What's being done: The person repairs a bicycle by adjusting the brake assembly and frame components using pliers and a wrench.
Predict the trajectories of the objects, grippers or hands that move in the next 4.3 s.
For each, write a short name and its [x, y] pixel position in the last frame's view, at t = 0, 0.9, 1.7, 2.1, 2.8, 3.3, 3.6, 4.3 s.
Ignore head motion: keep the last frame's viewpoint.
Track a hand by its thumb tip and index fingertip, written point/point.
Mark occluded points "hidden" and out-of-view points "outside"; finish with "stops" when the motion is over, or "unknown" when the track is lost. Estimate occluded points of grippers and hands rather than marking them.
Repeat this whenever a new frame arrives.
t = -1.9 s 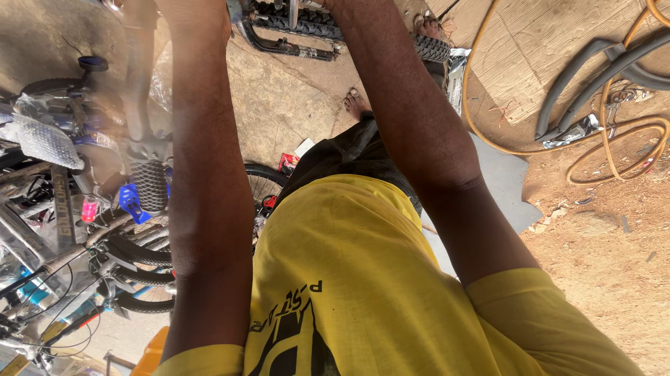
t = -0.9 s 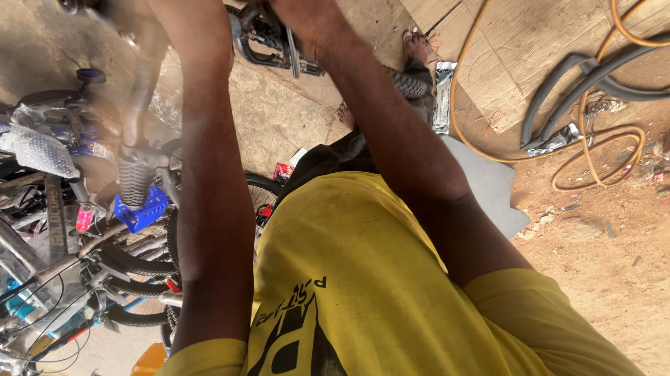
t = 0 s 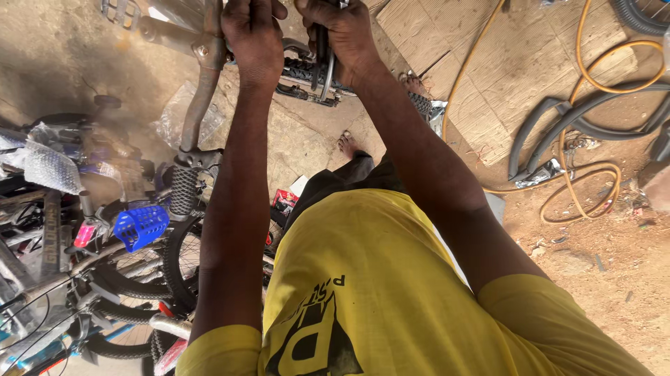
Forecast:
grey mountain bicycle: [220, 54] [233, 49] [236, 38] [232, 37] outside outside [215, 3] [232, 16]
metal pliers: [330, 52] [423, 70] [445, 44] [427, 31] [426, 19] outside outside [426, 81]
small curved black brake lever piece: [319, 47] [427, 37] [441, 8] outside [420, 13] outside outside outside
left hand: outside/[275, 1] outside outside outside [179, 6]/[174, 12] [185, 21]/[195, 28] [190, 54]/[185, 46] [177, 50]/[188, 71]
right hand: [305, 8]/[309, 15] [406, 48]/[407, 42] [422, 27]/[425, 12] [402, 5]/[406, 14] [408, 21]/[416, 22] outside [414, 3]/outside [418, 93]/[416, 85]

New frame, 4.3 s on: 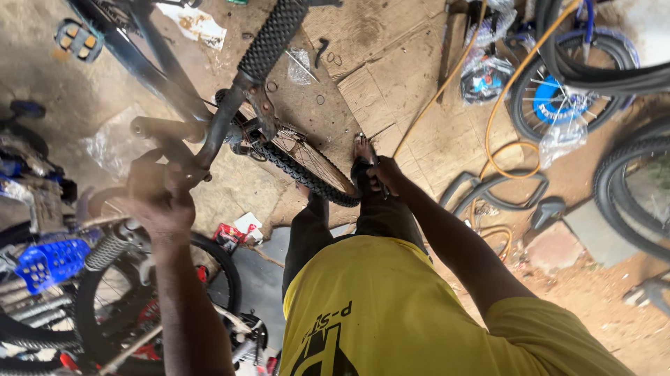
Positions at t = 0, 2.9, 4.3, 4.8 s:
grey mountain bicycle: [228, 131] [200, 157] stops
metal pliers: [375, 165] [286, 138] hidden [285, 138]
left hand: [174, 160]/[176, 168] [265, 118]/[252, 116] [253, 126]/[246, 116] [253, 124]/[247, 114]
right hand: [367, 174]/[367, 167] [284, 109]/[285, 118] [270, 123]/[271, 123] [281, 129]/[278, 131]

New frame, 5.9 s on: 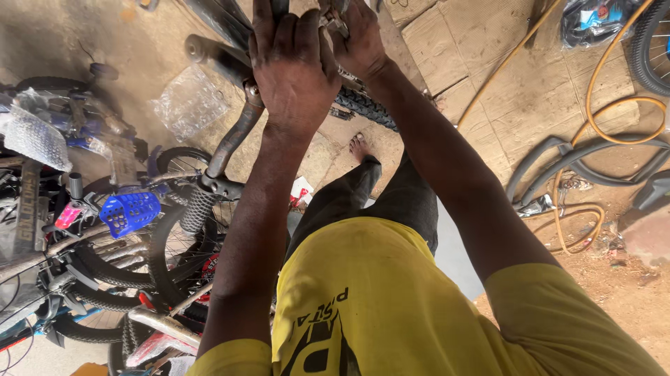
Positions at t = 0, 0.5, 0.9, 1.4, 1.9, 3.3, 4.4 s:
grey mountain bicycle: [251, 88] [250, 87] [267, 91] [310, 69] [362, 51] [337, 45] [268, 64]
metal pliers: [335, 17] [387, 42] [380, 60] [365, 43] [354, 20] [353, 27] outside
left hand: [319, 29]/[315, 7] [321, 43]/[323, 31] [317, 34]/[310, 13] [302, 23]/[310, 14] [302, 18]/[317, 21] [328, 28]/[327, 25] [323, 47]/[328, 48]
right hand: [333, 16]/outside [364, 63]/[351, 51] [349, 63]/[347, 70] [347, 61]/[357, 59] [347, 72]/[355, 48] [344, 59]/[351, 55] [349, 9]/[363, 9]

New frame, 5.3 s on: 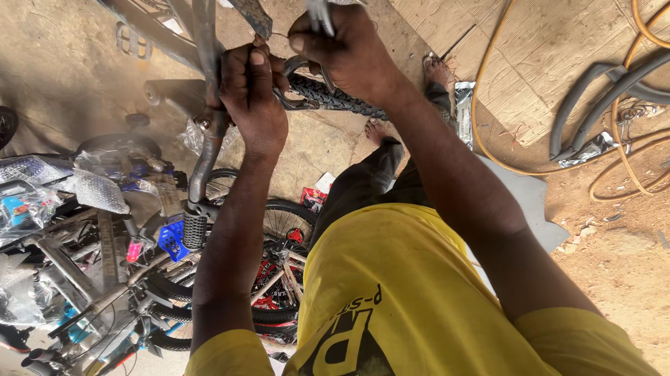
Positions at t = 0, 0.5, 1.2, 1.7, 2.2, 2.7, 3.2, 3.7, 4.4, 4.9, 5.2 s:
grey mountain bicycle: [215, 104] [212, 111] [221, 110] [216, 109] [217, 107] [216, 100] [211, 99] [215, 106] [188, 87] [187, 83] [190, 75]
metal pliers: [320, 21] [313, 52] [309, 44] [303, 84] [312, 94] [314, 98] [291, 39] [296, 37] [305, 35] [315, 4] outside
left hand: [253, 53]/[267, 51] [263, 34]/[272, 37] [268, 65]/[268, 50] [248, 32]/[257, 42] [250, 35]/[255, 42] [242, 32]/[237, 30] [239, 34]/[229, 25] [259, 41]/[267, 32] [289, 54]/[233, 22] [287, 31]/[250, 39] [285, 11]/[242, 41]
right hand: [296, 43]/[298, 49] [284, 70]/[285, 77] [276, 49]/[284, 55] [274, 39]/[272, 47] [278, 54]/[274, 58] [275, 45]/[272, 53] [275, 41]/[282, 35] unknown

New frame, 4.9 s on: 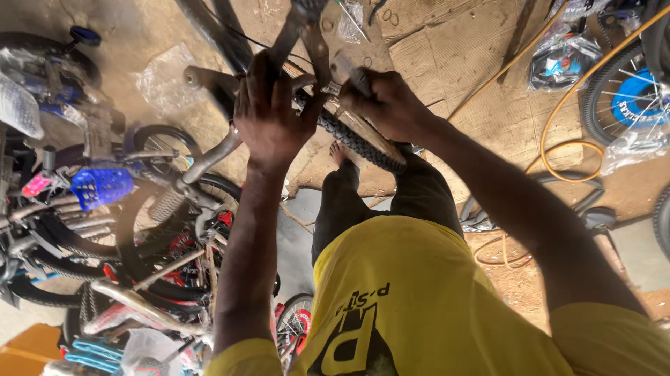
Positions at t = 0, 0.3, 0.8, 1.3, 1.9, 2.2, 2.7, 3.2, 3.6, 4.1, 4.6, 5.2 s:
grey mountain bicycle: [228, 92] [233, 86] [229, 98] [232, 107] [231, 98] [228, 98] [224, 99] [227, 98] [282, 106] [232, 100] [226, 97] [226, 97]
metal pliers: [354, 75] [420, 86] [356, 141] [320, 131] [311, 93] [317, 80] [313, 81] [332, 94] [337, 90] [317, 95] [313, 89] [312, 83]
left hand: [327, 88]/[295, 80] [332, 73]/[287, 77] [325, 84]/[294, 72] [332, 85]/[289, 69] [318, 78]/[291, 73] [312, 76]/[291, 73] [308, 82]/[286, 83] [316, 95]/[284, 92] [320, 95]/[284, 94] [314, 92]/[288, 89] [307, 92]/[289, 89] [304, 93]/[289, 88]
right hand: [347, 101]/[352, 98] [399, 100]/[385, 97] [336, 163]/[323, 160] [299, 174]/[307, 143] [298, 116]/[318, 90] [294, 99]/[325, 80] [299, 104]/[318, 85] [327, 149]/[318, 122] [353, 118]/[344, 89] [295, 118]/[321, 93] [276, 102]/[322, 90] [277, 100]/[299, 81]

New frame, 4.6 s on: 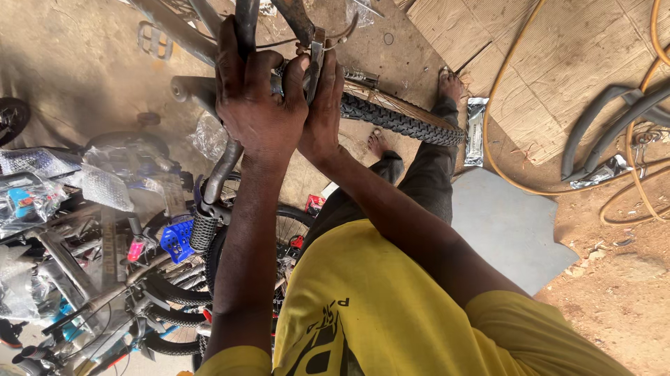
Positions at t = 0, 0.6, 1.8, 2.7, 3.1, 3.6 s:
grey mountain bicycle: [214, 94] [213, 93] [279, 80] [259, 116] [274, 107] [268, 107]
metal pliers: [315, 63] [313, 56] outside [527, 79] [500, 38] [492, 46]
left hand: [300, 58]/[279, 62] [297, 60]/[278, 60] [309, 68]/[280, 62] [241, 120]/[228, 124] [267, 126]/[252, 149] [267, 132]/[247, 159]
right hand: [283, 94]/[323, 57] [281, 90]/[299, 61] [469, 45]/outside [506, 110]/[500, 90] [491, 75]/[483, 59] [484, 75]/[477, 63]

